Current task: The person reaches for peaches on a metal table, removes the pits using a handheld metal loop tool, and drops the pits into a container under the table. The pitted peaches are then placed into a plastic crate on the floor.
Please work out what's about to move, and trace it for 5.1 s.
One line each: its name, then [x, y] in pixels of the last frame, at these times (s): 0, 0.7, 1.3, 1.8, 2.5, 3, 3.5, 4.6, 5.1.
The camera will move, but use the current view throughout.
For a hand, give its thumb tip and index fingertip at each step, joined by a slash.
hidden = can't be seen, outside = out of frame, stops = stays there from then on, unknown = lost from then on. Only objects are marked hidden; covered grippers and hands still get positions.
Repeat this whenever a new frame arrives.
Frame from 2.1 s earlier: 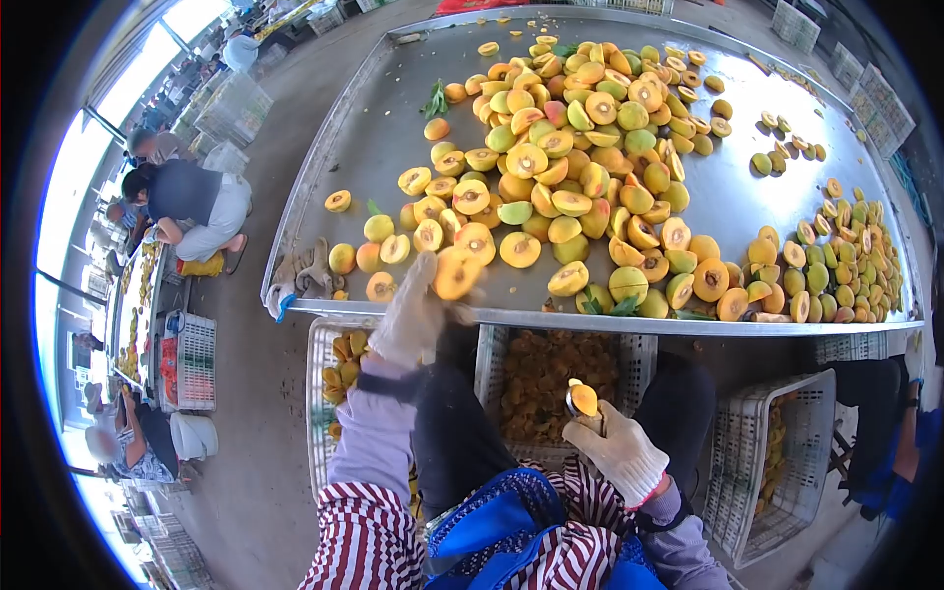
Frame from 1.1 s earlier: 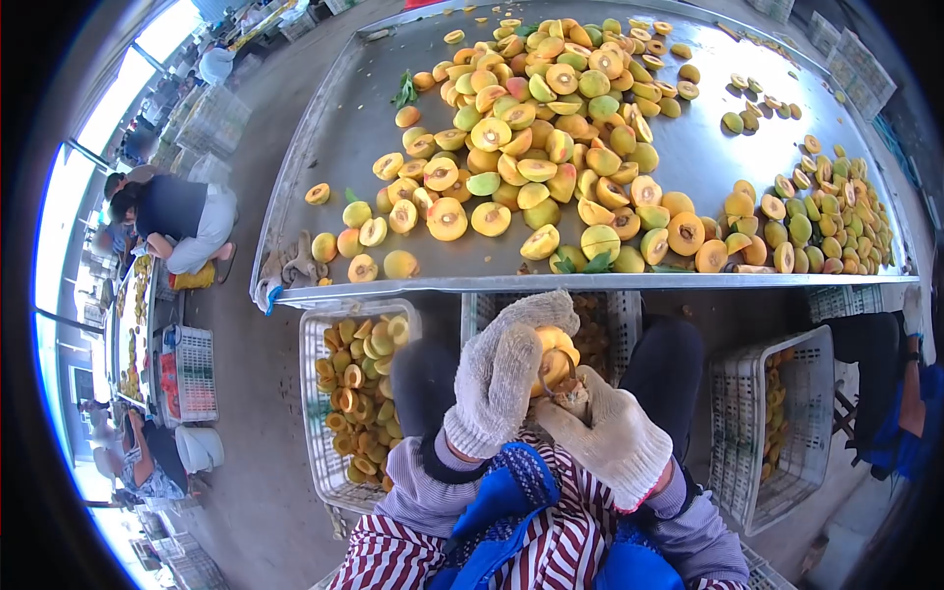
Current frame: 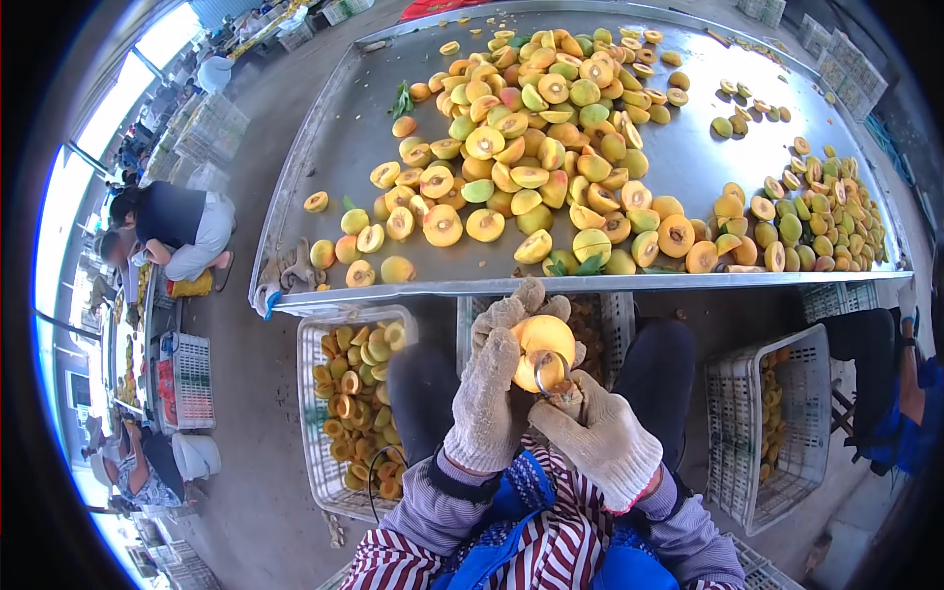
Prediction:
metal loop pitting tool: [558, 383] [560, 400] [562, 417] [573, 429] [574, 424] [587, 423] [600, 422] [575, 359] [598, 351]
orange-yellow peach half: [541, 353] [532, 381] [537, 406] [548, 418] [573, 403] [597, 391] [603, 407] hidden hidden
yellow peach half: [533, 246] [533, 246] [533, 246] [533, 246] [533, 246] [533, 246] [533, 246] [534, 249] [535, 291]
left hand: [496, 336]/[520, 291] [492, 351]/[546, 320] [496, 371]/[565, 343] [520, 356]/[579, 361] [575, 378]/[579, 349] [622, 386]/[616, 343] [592, 370]/[628, 362] [543, 252]/[517, 229] [539, 290]/[516, 263]
right hand: [535, 414]/[553, 402] [534, 431]/[551, 403] [536, 459]/[542, 444] [546, 464]/[554, 460] [560, 450]/[571, 480] [586, 438]/[588, 475] [603, 457]/[578, 473] [567, 385]/[581, 370] [580, 374]/[598, 361]

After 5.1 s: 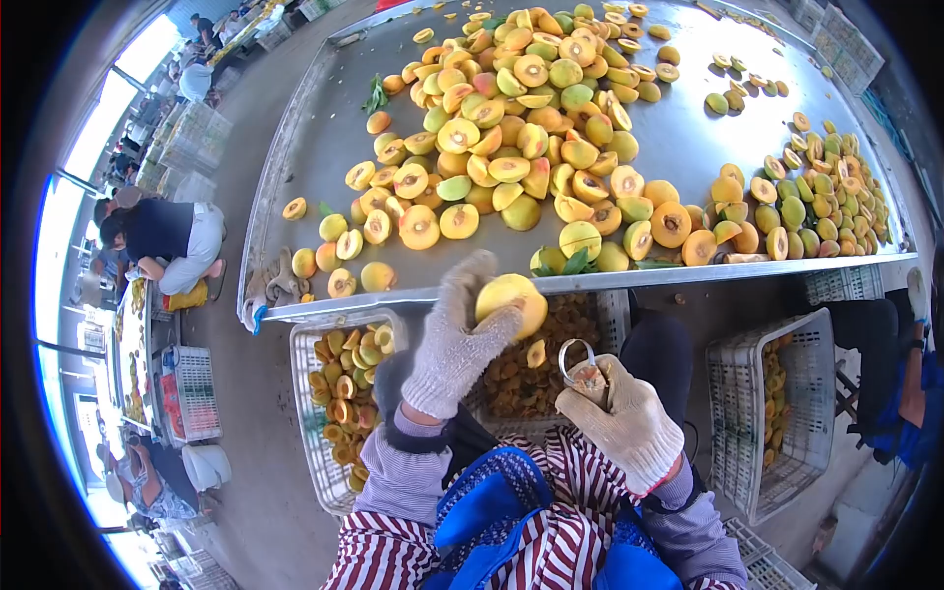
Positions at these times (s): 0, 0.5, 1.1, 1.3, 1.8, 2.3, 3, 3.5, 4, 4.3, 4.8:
metal loop pitting tool: [581, 370] [565, 386] [574, 403] [577, 404] [575, 408] hidden hidden [570, 432] [558, 409] [545, 423] [543, 380]
yellow peach half: [510, 305] [541, 366] [560, 395] [569, 399] [567, 398] [593, 394] [584, 411] [578, 422] hidden hidden hidden
left hand: [515, 305]/[490, 273] [507, 345]/[538, 297] [547, 361]/[571, 331] [543, 370]/[569, 321] [533, 374]/[566, 321] [596, 383]/[593, 319] [618, 410]/[622, 386] [567, 381]/[598, 361] [373, 348]/[386, 338] [510, 418]/[518, 380] [513, 421]/[516, 353]
right hand: [562, 397]/[582, 380] [543, 418]/[568, 394] [545, 435]/[551, 421] [544, 440]/[550, 423] [541, 438]/[547, 422] [562, 432]/[562, 439] [574, 473]/[578, 498] [580, 461]/[558, 484] [550, 449]/[553, 460] [521, 443]/[533, 445] [543, 414]/[560, 384]

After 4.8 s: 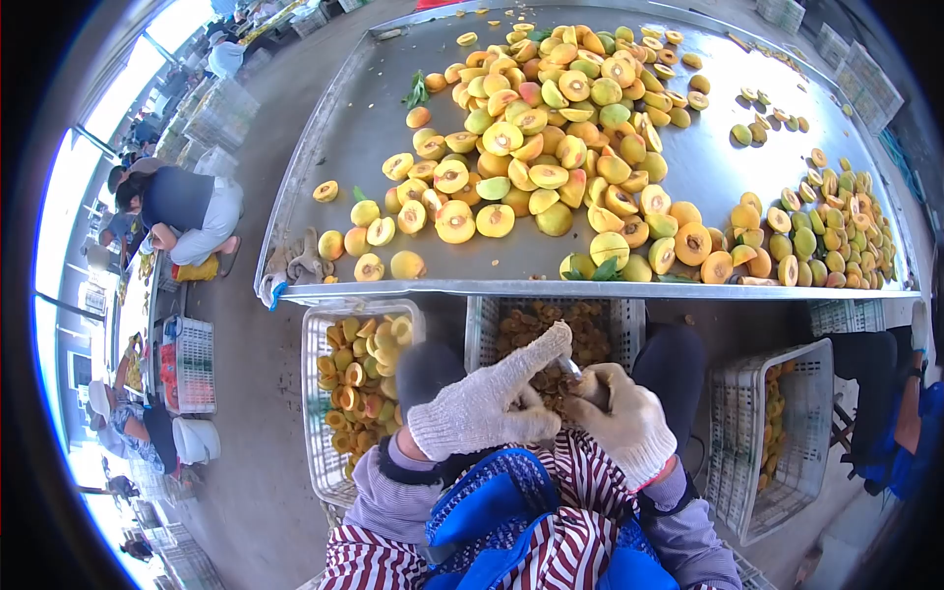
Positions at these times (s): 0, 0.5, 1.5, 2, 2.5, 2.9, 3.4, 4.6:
metal loop pitting tool: [574, 373] [602, 350] [589, 373] [594, 400] [611, 423] [605, 422] [599, 421] [563, 381]
yellow-green peach half: [496, 220] [509, 220] [573, 351] [599, 371] [553, 364] [522, 358] [490, 352] hidden
red-tinged yellow peach half: [407, 265] [407, 265] [407, 265] [407, 265] [407, 265] [407, 265] [407, 265] [518, 335]
left hand: [546, 408]/[553, 344] [511, 234]/[498, 209] [554, 339]/[574, 296] [576, 361]/[591, 317] [626, 371]/[625, 347] [646, 411]/[650, 375] [468, 310]/[492, 314] [473, 307]/[524, 280]
right hand: [573, 405]/[589, 379] [593, 382]/[607, 356] [571, 404]/[594, 390] [572, 431]/[569, 437] [603, 441]/[598, 476] [622, 441]/[616, 481] [603, 450]/[598, 481] [542, 413]/[555, 401]

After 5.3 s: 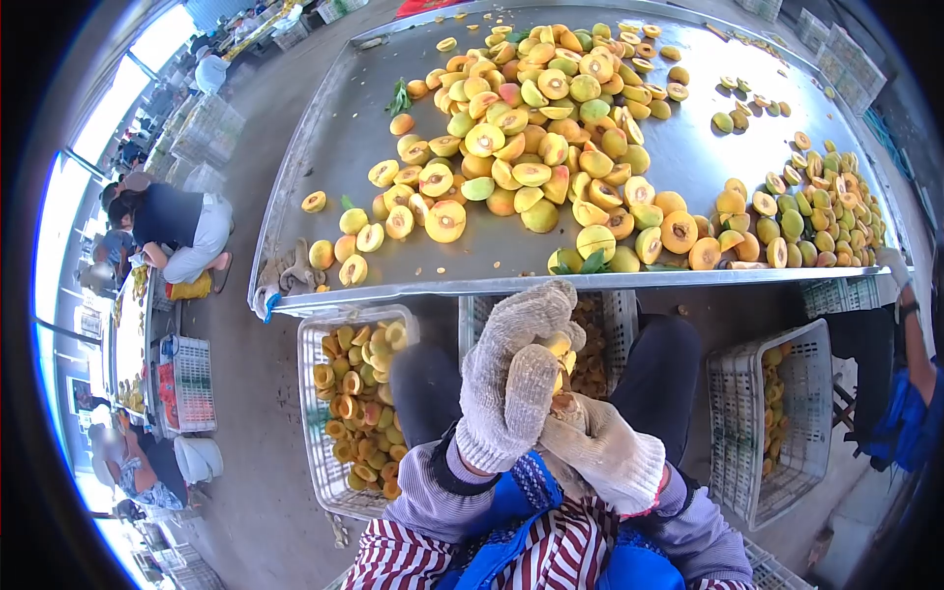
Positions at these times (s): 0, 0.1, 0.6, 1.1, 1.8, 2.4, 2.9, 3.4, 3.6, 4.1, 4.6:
metal loop pitting tool: [562, 398] [568, 396] [576, 381] [584, 394] [593, 394] [600, 389] [541, 449] [538, 426] [537, 416] [535, 395] [529, 409]
red-tinged yellow peach half: [559, 354] [571, 359] [564, 363] [587, 366] [601, 372] [600, 376] [575, 365] [547, 379] [520, 360] [483, 369] [487, 387]
left hand: [533, 353]/[555, 304] [548, 353]/[570, 305] [511, 361]/[557, 310] [563, 356]/[583, 320] [600, 339]/[607, 317] [611, 337]/[613, 322] [555, 305]/[595, 319] [554, 407]/[568, 358] [527, 390]/[526, 341] [479, 376]/[483, 323] [441, 371]/[490, 331]
right hand: [535, 422]/[537, 433] [539, 424]/[544, 438] [547, 420]/[546, 402] [553, 424]/[554, 429] [568, 414]/[568, 439] [584, 412]/[588, 449] [539, 471]/[547, 484] [583, 370]/[586, 388] [544, 406]/[543, 412] [520, 415]/[525, 421] [513, 444]/[532, 422]

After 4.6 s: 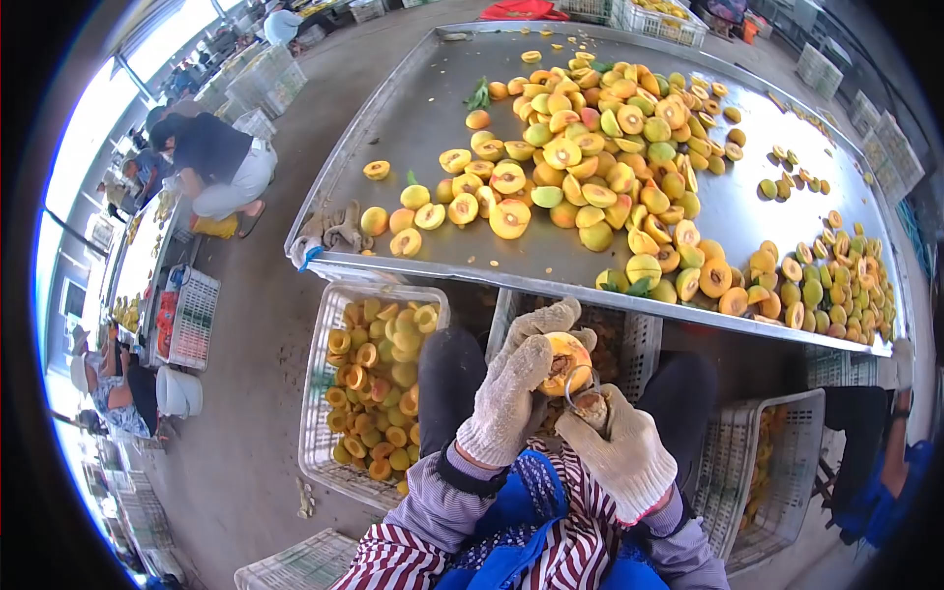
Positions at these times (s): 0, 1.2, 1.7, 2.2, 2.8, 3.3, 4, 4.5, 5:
metal loop pitting tool: [586, 394] [643, 413] [630, 401] [629, 420] [652, 427] [658, 430] [592, 388] [612, 360] [612, 336]
red-tinged yellow peach half: [562, 363] hidden [650, 375] [658, 385] [683, 403] [684, 418] hidden hidden hidden
large blushed orange peach half: [509, 218] [509, 218] [509, 218] [509, 218] [509, 218] [509, 218] [509, 218] [520, 214] [591, 308]
left hand: [530, 337]/[567, 315] [657, 381]/[666, 342] [651, 353]/[656, 335] [646, 387]/[658, 354] [697, 388]/[697, 373] [676, 388]/[697, 395] [574, 363]/[581, 328] [524, 234]/[514, 202] [579, 268]/[599, 260]
right hand: [566, 425]/[584, 408] [613, 421]/[609, 438] [605, 429]/[604, 429] [607, 436]/[602, 447] [643, 443]/[645, 476] [659, 460]/[629, 473] [569, 406]/[571, 409] [594, 380]/[604, 379] [595, 351]/[603, 340]

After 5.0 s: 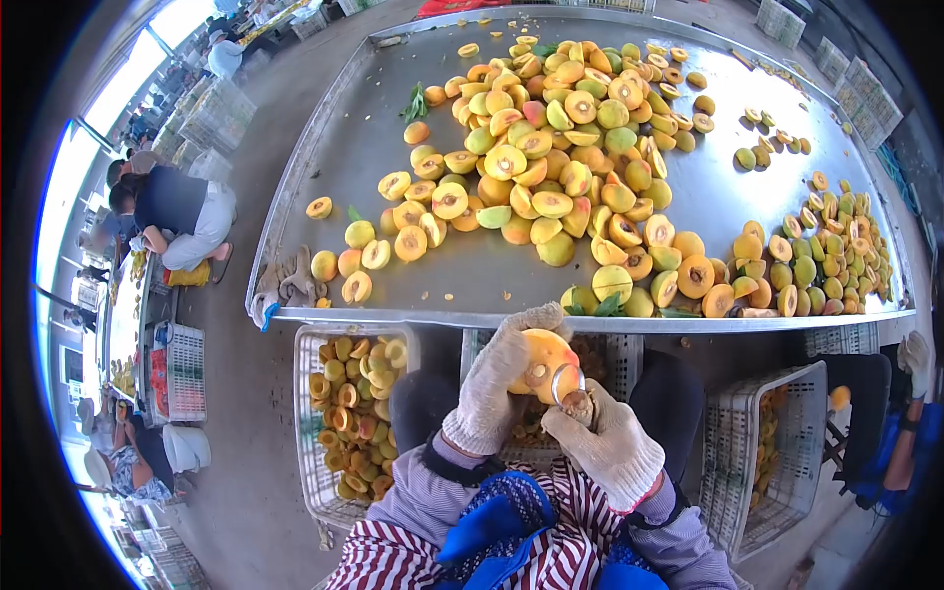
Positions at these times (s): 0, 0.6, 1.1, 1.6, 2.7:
metal loop pitting tool: [571, 392] [570, 423] [582, 438] [586, 440] [603, 497]
large blushed orange peach half: [543, 364] [556, 400] [586, 412] [589, 414] [580, 411]
left hand: [516, 336]/[546, 309] [524, 380]/[554, 340] [573, 411]/[586, 361] [585, 423]/[597, 371] [565, 380]/[603, 360]
right hand: [550, 416]/[562, 393] [545, 460]/[569, 440] [547, 471]/[553, 464] [554, 461]/[561, 466] [596, 518]/[583, 529]

